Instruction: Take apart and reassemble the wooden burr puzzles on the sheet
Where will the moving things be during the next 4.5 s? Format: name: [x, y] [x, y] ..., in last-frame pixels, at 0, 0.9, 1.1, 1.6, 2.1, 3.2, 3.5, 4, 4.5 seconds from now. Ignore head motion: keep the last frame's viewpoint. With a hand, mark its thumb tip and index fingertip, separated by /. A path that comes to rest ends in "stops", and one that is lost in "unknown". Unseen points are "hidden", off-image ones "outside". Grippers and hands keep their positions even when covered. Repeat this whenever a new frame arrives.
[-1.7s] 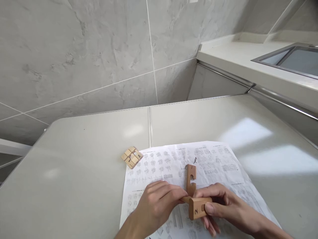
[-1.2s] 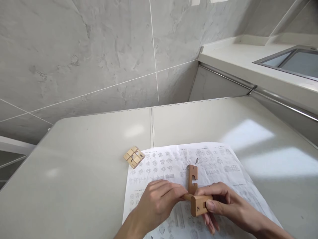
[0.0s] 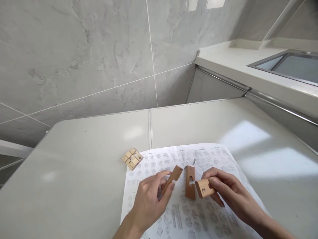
brown notched wooden slat marked 1: [171, 181] [175, 189] [177, 196] outside hidden outside stops
brown slotted wooden slat marked 2: [206, 187] [201, 186] [197, 193] [180, 210] [136, 203] [127, 201] stops
brown wooden slat with C-shaped notch: [190, 182] [190, 182] [185, 187] [170, 211] [131, 212] [116, 225] stops
left hand: [172, 183]/[173, 174] [188, 204]/[180, 172] [190, 213]/[181, 169] [181, 210]/[176, 178] [142, 193]/[131, 178] [106, 165]/[109, 165] stops
right hand: [208, 178]/[204, 188] [201, 171]/[192, 168] [196, 179]/[186, 175] [193, 189]/[182, 180] [190, 188]/[183, 186] [195, 175]/[189, 176] [196, 176]/[189, 177] stops

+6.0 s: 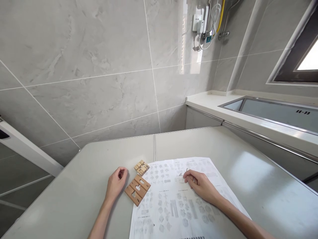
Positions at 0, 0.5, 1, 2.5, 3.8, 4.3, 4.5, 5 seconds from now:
pale notched wooden block, first: [145, 165] [145, 165] [146, 165] [177, 181] [184, 191] [188, 181] [189, 176] [193, 177]
pale notched wooden block, second: [142, 168] [142, 168] [143, 169] [173, 185] [178, 191] stops
pale notched wooden block, third: [139, 171] [139, 171] [142, 172] [169, 188] [173, 191] stops
left hand: [127, 170]/[127, 174] [128, 169]/[128, 172] [148, 169]/[147, 161] [176, 188]/[175, 182] [181, 206]/[175, 182] [185, 205]/[174, 181] stops
right hand: [189, 179]/[185, 182] [189, 179]/[185, 182] [189, 179]/[184, 181] [188, 176]/[186, 178] [188, 207]/[180, 183] [187, 189]/[189, 180] [187, 183]/[186, 167] [187, 181]/[192, 179]

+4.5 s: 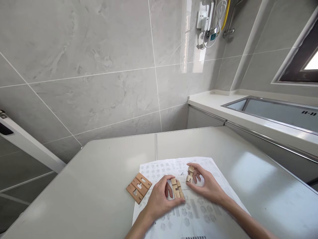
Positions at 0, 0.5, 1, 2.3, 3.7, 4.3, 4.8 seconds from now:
pale notched wooden block, first: [190, 175] [194, 177] [192, 173] [190, 169] [186, 171] [187, 171] [186, 174]
right hand: [189, 182]/[188, 166] [189, 180]/[194, 178] [190, 171]/[194, 180] [190, 171]/[189, 172] [190, 170]/[188, 173] [190, 170]/[189, 173] [190, 171]/[188, 175]

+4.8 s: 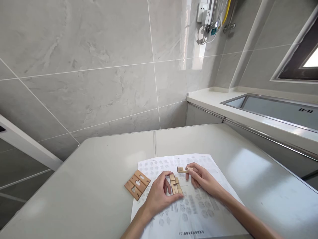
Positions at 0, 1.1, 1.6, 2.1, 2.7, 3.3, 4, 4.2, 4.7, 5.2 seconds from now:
pale notched wooden block, first: [184, 171] [173, 184] [173, 183] [173, 183] [174, 185] [174, 183] [167, 174] [168, 175] [171, 178] [172, 178]
pale notched wooden block, second: [178, 185] [179, 188] [179, 189] [180, 190] [179, 193] [180, 192] [178, 187] [181, 184] stops
pale notched wooden block, third: [174, 185] [174, 186] [175, 187] [175, 188] [176, 189] [176, 188] [169, 179] [170, 180] [172, 183] [173, 183]
left hand: [185, 197]/[174, 176] [185, 198]/[174, 177] [186, 199]/[175, 177] [187, 201]/[176, 178] [189, 205]/[178, 180] [187, 202]/[177, 179] [178, 185]/[168, 170] [180, 188]/[168, 171] [184, 195]/[171, 173] [184, 197]/[173, 174]
right hand: [188, 168]/[186, 172] [175, 179]/[179, 185] [176, 178]/[181, 186] [176, 178]/[182, 186] [176, 178]/[179, 185] [177, 177]/[179, 185] [181, 200]/[174, 179] [182, 193]/[179, 180] [183, 187]/[178, 180] [184, 184]/[180, 180]

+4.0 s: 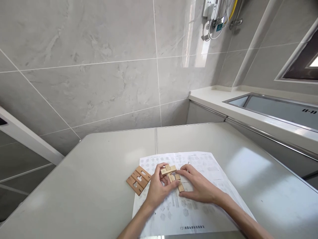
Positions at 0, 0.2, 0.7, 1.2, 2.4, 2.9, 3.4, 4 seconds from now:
pale notched wooden block, first: [168, 170] [170, 171] [173, 174] [174, 174] [179, 179] [182, 182] [177, 177] [176, 181]
pale notched wooden block, second: [180, 183] [183, 180] [186, 180] [185, 180] [184, 184] [183, 185] [179, 179] [180, 184]
pale notched wooden block, third: [170, 175] [171, 176] [174, 179] [175, 179] [180, 186] [183, 189] [178, 183] [179, 182]
left hand: [180, 180]/[170, 166] [182, 183]/[170, 167] [186, 191]/[173, 169] [186, 193]/[174, 170] [191, 202]/[181, 174] [195, 211]/[186, 177] [189, 197]/[179, 173] [188, 196]/[182, 172]
right hand: [182, 195]/[175, 175] [183, 189]/[181, 177] [186, 183]/[180, 176] [186, 180]/[182, 177] [184, 182]/[181, 178] [184, 189]/[180, 182] [181, 177]/[183, 185] [183, 175]/[191, 193]

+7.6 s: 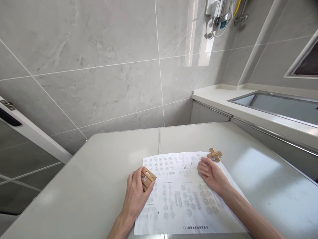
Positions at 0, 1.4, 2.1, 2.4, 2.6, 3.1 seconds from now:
brown notched wooden slat marked 1: [143, 186] [171, 184] [162, 175] [162, 174] [162, 172] [174, 174]
brown slotted wooden slat marked 2: [150, 175] [184, 181] [183, 180] [181, 176] [182, 171] [181, 168]
brown wooden slat with C-shaped notch: [146, 181] [178, 182] [176, 187] stops
left hand: [151, 181]/[143, 166] [179, 199]/[172, 167] [162, 178]/[162, 177] [161, 174]/[162, 178] [162, 173]/[163, 178] [177, 177]/[178, 184]
right hand: [201, 158]/[208, 165] [186, 174]/[186, 173] [187, 187]/[181, 175] [185, 179]/[185, 179] [184, 174]/[185, 176] [185, 173]/[179, 170]

